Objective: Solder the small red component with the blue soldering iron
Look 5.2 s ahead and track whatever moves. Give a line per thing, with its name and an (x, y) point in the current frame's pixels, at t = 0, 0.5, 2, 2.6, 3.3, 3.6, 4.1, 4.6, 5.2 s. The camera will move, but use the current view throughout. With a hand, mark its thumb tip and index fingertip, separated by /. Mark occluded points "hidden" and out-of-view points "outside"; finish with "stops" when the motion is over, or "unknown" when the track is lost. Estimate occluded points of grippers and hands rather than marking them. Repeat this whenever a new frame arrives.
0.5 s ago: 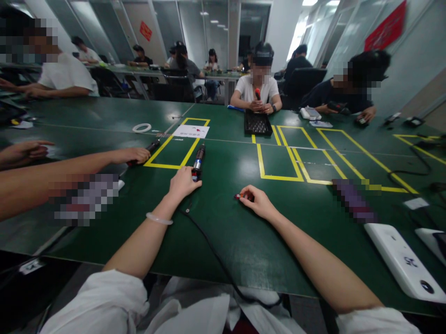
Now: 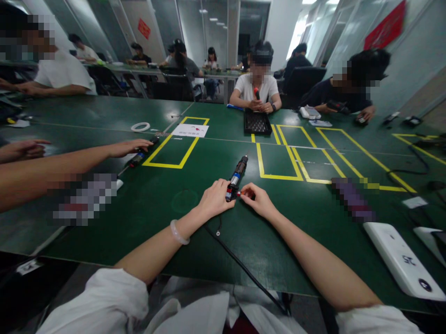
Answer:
blue and black corded soldering iron: (236, 178) (240, 180) (169, 159) stops
left hand: (234, 200)/(232, 187) (237, 202)/(237, 185) (168, 174)/(161, 164) (167, 175)/(163, 172) (167, 175)/(163, 173) (165, 171)/(162, 172) (221, 182)/(222, 180) (237, 202)/(236, 196) (239, 201)/(239, 194)

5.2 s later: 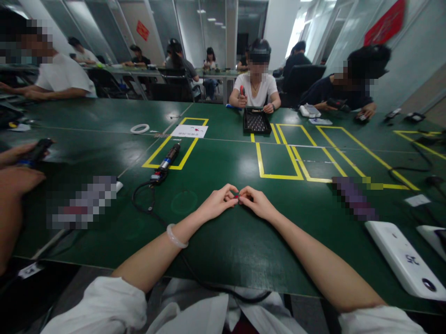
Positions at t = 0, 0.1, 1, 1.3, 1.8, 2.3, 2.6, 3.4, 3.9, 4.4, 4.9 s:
blue and black corded soldering iron: (167, 161) (167, 161) (167, 162) (171, 162) (207, 170) (236, 181) (237, 181) (237, 180) (220, 169) (168, 159) (165, 160)
left hand: (238, 202)/(238, 195) (238, 203)/(239, 197) (170, 177)/(160, 169) (177, 178)/(168, 171) (211, 188)/(206, 174) (234, 205)/(235, 185) (235, 205)/(236, 185) (240, 198)/(235, 184) (220, 186)/(215, 174) (170, 173)/(163, 165) (168, 175)/(162, 171)

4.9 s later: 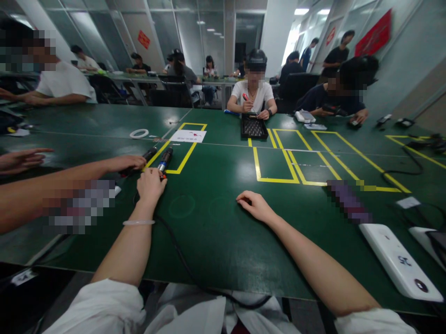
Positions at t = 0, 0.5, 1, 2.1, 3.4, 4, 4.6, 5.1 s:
blue and black corded soldering iron: (164, 164) (162, 166) (162, 166) (162, 166) (166, 165) (217, 177) (234, 185) (235, 185)
left hand: (166, 179)/(161, 175) (195, 178)/(195, 177) (231, 206)/(233, 199) (234, 208)/(234, 201) (172, 182)/(165, 174) (218, 197)/(214, 182) (231, 208)/(231, 190) (231, 207)/(232, 190)

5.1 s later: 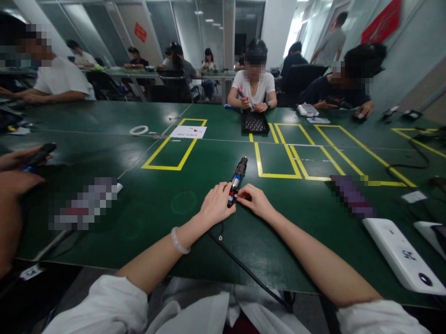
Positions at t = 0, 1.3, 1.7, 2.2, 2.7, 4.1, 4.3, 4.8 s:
blue and black corded soldering iron: (237, 181) (205, 164) (170, 160) (165, 159) (167, 158) (164, 163) stops
left hand: (233, 203)/(233, 186) (205, 182)/(203, 167) (171, 174)/(166, 163) (166, 175)/(162, 171) (169, 167)/(167, 165) (239, 197)/(241, 186) (238, 195)/(237, 191) (236, 193)/(239, 189)
right hand: (238, 199)/(239, 198) (242, 196)/(242, 198) (242, 197)/(241, 199) (240, 195)/(240, 198) (239, 191)/(239, 193) (239, 190)/(242, 190) stops

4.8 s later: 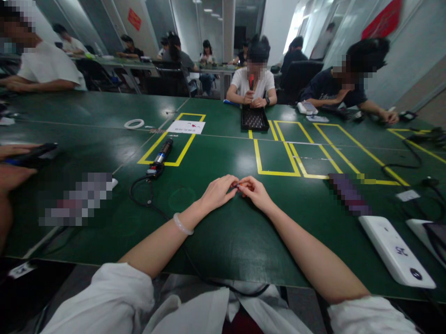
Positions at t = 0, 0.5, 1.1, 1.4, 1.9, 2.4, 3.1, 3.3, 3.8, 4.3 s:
blue and black corded soldering iron: (161, 158) (161, 158) (161, 158) (161, 158) (161, 156) (172, 158) (232, 173) (234, 175) (234, 174) (227, 170)
left hand: (236, 190)/(238, 186) (237, 188)/(238, 186) (236, 188)/(237, 185) (231, 179)/(231, 180) (169, 169)/(157, 163) (184, 171)/(173, 164) (231, 195)/(230, 177) (233, 196)/(233, 177) (236, 195)/(234, 176) (228, 189)/(225, 173)

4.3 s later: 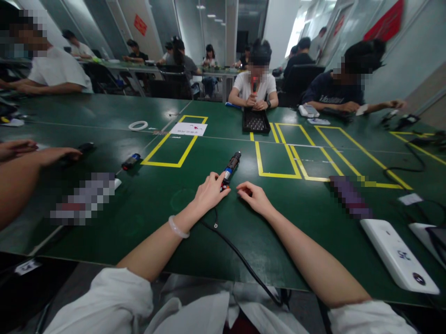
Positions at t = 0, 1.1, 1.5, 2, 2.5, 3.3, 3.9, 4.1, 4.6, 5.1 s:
blue and black corded soldering iron: (229, 172) (168, 158) (167, 158) (167, 158) (167, 158) (167, 158) (170, 158) (170, 158) (219, 168) (238, 177)
left hand: (229, 190)/(227, 174) (171, 172)/(166, 167) (203, 173)/(204, 172) (233, 196)/(237, 185) (233, 195)/(233, 193) (222, 181)/(222, 178) unknown

